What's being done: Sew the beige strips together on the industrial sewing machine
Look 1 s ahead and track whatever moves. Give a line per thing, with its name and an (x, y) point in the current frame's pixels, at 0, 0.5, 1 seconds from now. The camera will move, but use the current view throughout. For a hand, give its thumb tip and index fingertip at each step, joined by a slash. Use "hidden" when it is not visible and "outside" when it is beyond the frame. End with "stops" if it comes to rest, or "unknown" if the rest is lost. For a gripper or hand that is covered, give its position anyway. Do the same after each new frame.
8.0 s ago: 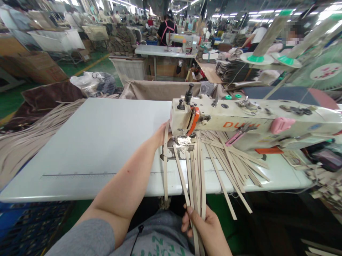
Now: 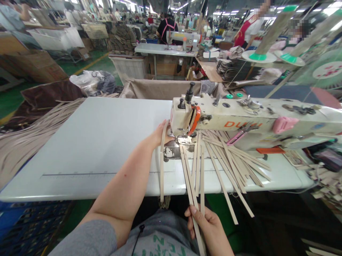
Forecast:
right hand: (191, 202)/(185, 215) (188, 204)/(183, 212) (184, 197)/(180, 206)

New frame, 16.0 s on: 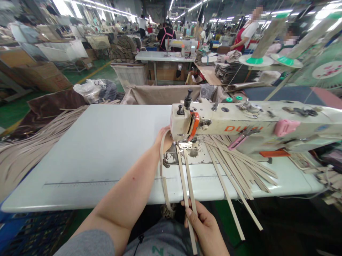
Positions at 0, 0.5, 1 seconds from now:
bunch of beige strips: (189, 196) (189, 191) (180, 163)
single beige strip: (226, 193) (226, 193) (219, 189)
right hand: (186, 204)/(180, 205) (185, 205)/(180, 206) (217, 199)/(215, 190)

